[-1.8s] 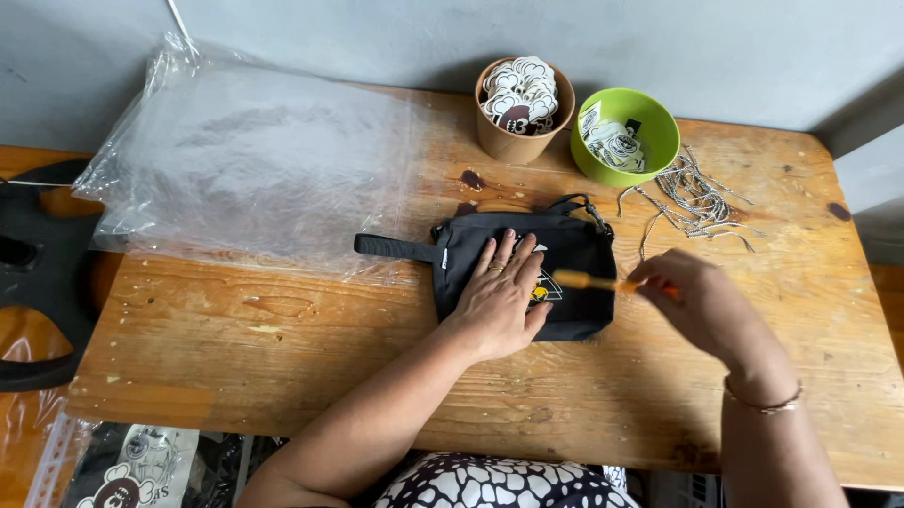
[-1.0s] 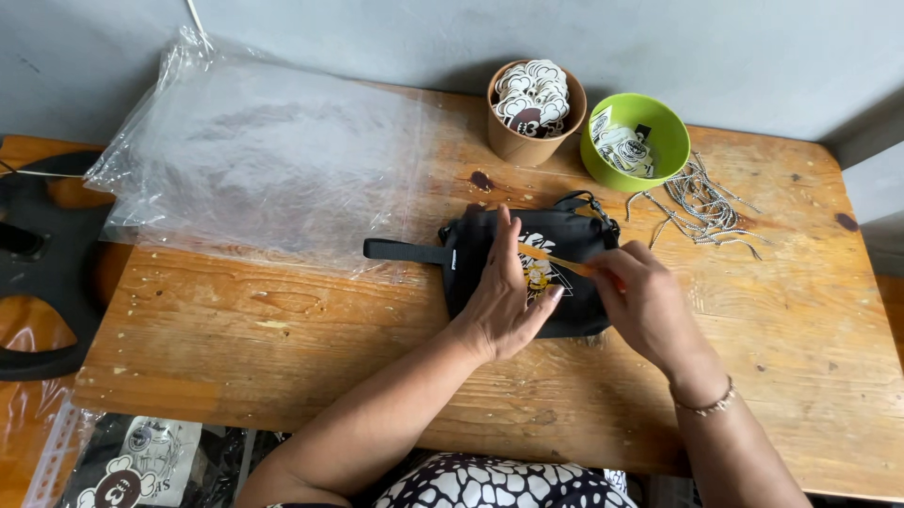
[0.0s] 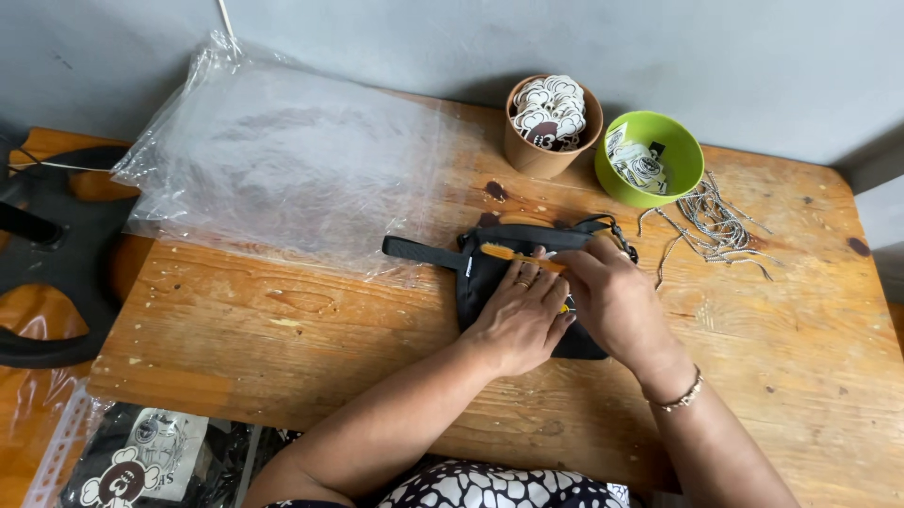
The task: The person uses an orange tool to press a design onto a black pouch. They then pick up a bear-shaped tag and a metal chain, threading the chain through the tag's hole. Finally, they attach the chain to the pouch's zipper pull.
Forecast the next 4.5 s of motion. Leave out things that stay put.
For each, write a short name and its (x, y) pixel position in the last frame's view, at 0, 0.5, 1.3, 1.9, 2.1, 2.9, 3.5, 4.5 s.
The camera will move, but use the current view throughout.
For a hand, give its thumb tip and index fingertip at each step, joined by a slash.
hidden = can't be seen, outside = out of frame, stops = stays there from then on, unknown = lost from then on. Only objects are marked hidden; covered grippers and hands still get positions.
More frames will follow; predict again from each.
orange toothbrush: (548, 262) (645, 268) (685, 284) (632, 334) (644, 304) (554, 239) (535, 266) (534, 252)
left hand: (576, 320)/(566, 281) (578, 329)/(571, 274) (585, 311)/(532, 225) (544, 276)/(525, 221) (543, 276)/(527, 221) (576, 312)/(577, 274) stops
right hand: (566, 274)/(553, 260) (684, 280)/(655, 266) (714, 294)/(701, 289) (655, 335)/(651, 337) (666, 309)/(661, 308) (572, 238)/(556, 231) (555, 259)/(542, 258) (553, 252)/(539, 245)

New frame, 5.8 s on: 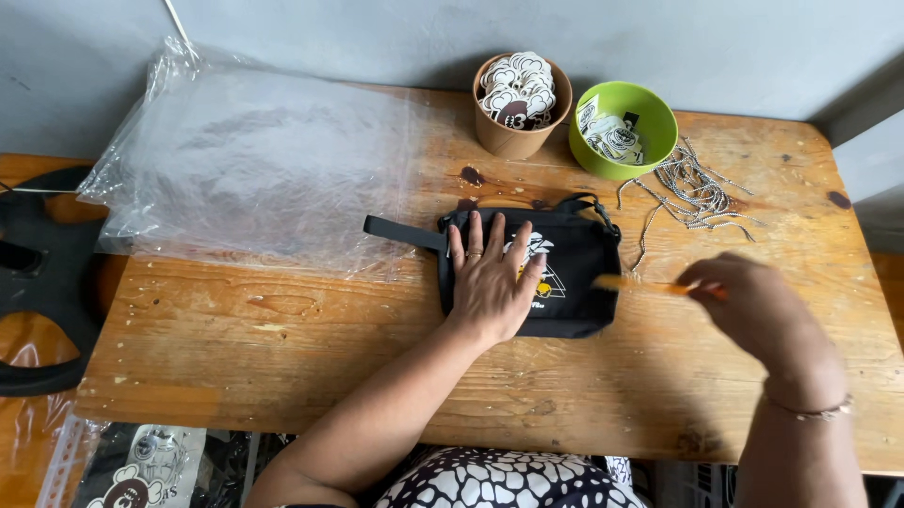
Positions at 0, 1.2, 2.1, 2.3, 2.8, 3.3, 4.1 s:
orange toothbrush: (664, 288) (642, 258) hidden hidden (641, 244) stops
black printed pouch: (530, 272) (525, 289) (525, 297) (530, 294) (524, 293) stops
left hand: (541, 257)/(531, 224) (545, 294)/(511, 253) (556, 220)/(544, 203) (554, 218)/(539, 209) (547, 220)/(538, 228) (558, 231)/(530, 225) (548, 216)/(518, 229)
right hand: (700, 296)/(679, 286) (651, 273)/(646, 256) (565, 223)/(553, 199) (565, 223)/(555, 198) (569, 240)/(566, 203) (569, 232)/(572, 201) (560, 230)/(575, 199)

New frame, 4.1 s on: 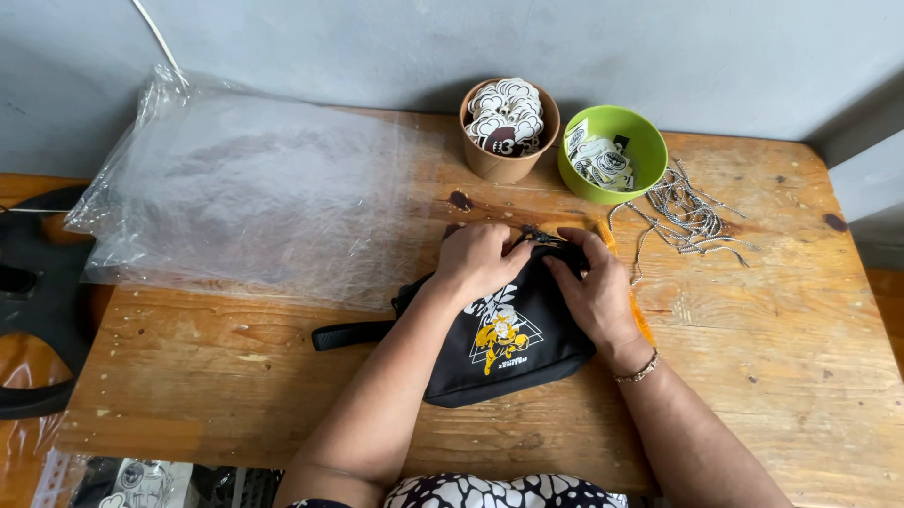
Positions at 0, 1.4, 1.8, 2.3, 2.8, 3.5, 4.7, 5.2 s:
black printed pouch: (503, 323) (499, 326) (497, 327) (494, 330) (492, 332) (491, 333) (487, 338) (490, 340)
left hand: (532, 248)/(504, 259) (536, 247)/(530, 246) (518, 245)/(521, 252) (517, 254)/(524, 246) (508, 260)/(515, 253) (511, 272)/(517, 250) stops
right hand: (546, 260)/(561, 228) (553, 249)/(549, 231) (552, 247)/(547, 232) (546, 250)/(541, 234) (541, 252)/(537, 235) (540, 254)/(537, 235) (509, 269)/(514, 262) (513, 264)/(520, 263)

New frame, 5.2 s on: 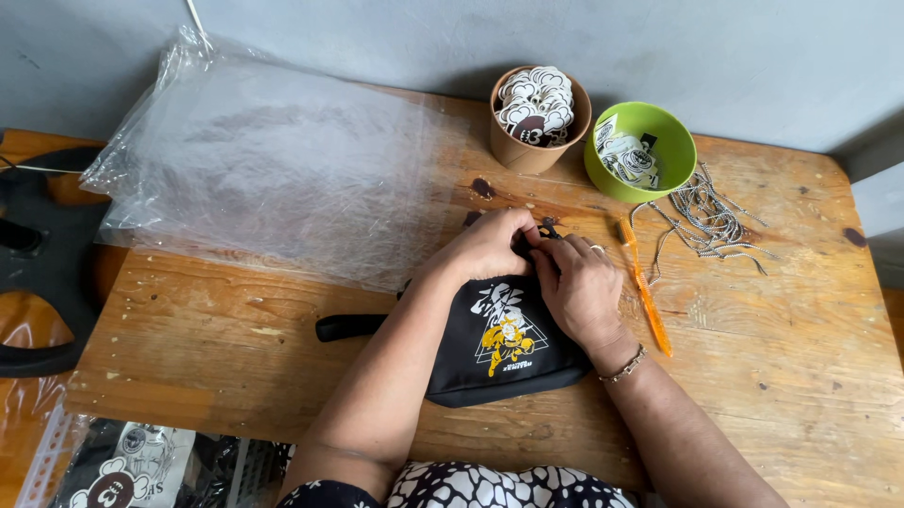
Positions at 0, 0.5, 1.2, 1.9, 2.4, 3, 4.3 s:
brown and white bear-shaped tag: (528, 128) (528, 128) (528, 128) (528, 128) (528, 128) hidden (546, 108)
left hand: (532, 269)/(536, 246) (534, 269)/(542, 247) (506, 257)/(509, 263) (514, 266)/(502, 274) (521, 214)/(518, 201) (533, 129)/(530, 118) (541, 110)/(535, 94)
right hand: (535, 254)/(543, 254) (550, 249)/(562, 252) (556, 274)/(565, 265) (553, 271)/(556, 263) (559, 269)/(561, 261) (555, 253)/(560, 245) (565, 88)/(563, 79)

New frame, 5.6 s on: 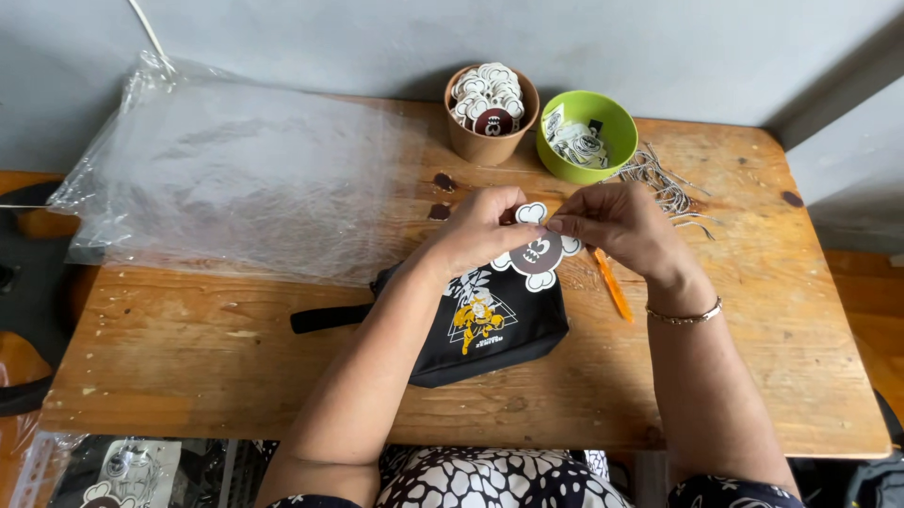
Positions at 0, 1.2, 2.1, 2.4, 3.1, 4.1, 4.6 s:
brown and white bear-shaped tag: (535, 250) (483, 234) (471, 241) (465, 237) (480, 239) (486, 211) (494, 211)
thin metal ball chain: hidden (618, 242) (520, 232) (546, 216) (506, 211) (497, 199) (503, 196)
left hand: (544, 235)/(538, 227) (492, 212)/(492, 196) (494, 216)/(491, 220) (480, 203)/(482, 212) (499, 211)/(500, 211) (491, 205)/(488, 190) (496, 203)/(493, 189)
right hand: (551, 230)/(551, 225) (636, 215)/(635, 213) (528, 240)/(527, 224) (591, 230)/(594, 222) (508, 224)/(508, 218) (502, 193)/(504, 191) (513, 200)/(512, 191)

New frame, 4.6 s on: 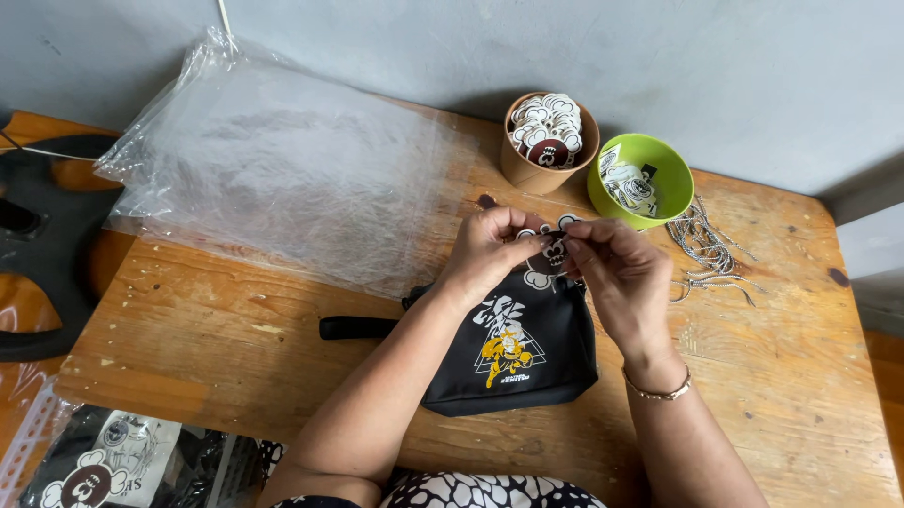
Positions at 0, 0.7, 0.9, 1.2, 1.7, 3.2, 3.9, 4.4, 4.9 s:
brown and white bear-shaped tag: (551, 253) (555, 250) (557, 253) (561, 256) (561, 250) (569, 266) (576, 261) (570, 248) (570, 257)
thin metal ball chain: (558, 236) (556, 237) (557, 241) (561, 243) (564, 235) (567, 253) (571, 246) (563, 239) (566, 240)
left hand: (549, 240)/(547, 226) (551, 243)/(554, 227) (552, 245)/(562, 232) (557, 244)/(569, 235) (548, 240)/(560, 224) (557, 257)/(567, 247) (567, 248)/(566, 230) (557, 238)/(552, 219) (559, 237)/(556, 223)

